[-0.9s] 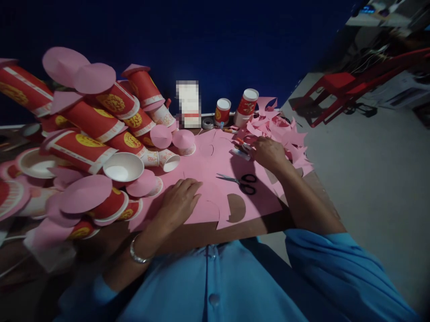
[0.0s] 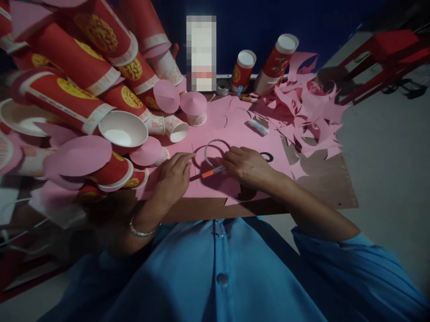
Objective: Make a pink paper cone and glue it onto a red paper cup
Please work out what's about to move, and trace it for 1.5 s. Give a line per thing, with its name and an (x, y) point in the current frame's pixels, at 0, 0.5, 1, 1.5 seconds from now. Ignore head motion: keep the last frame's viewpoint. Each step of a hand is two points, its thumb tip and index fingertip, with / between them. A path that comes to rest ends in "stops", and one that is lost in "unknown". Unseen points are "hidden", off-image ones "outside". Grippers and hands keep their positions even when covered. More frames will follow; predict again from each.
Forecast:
white marker with orange cap: (216, 170) (205, 177) (274, 113) (257, 116)
metal ring template: (217, 154) (207, 160) stops
left hand: (189, 163)/(196, 156) (187, 163)/(192, 155) (201, 173)/(200, 147) (205, 173)/(204, 147)
right hand: (224, 164)/(224, 166) (216, 168)/(209, 170) (270, 114)/(265, 118) (249, 116)/(248, 120)

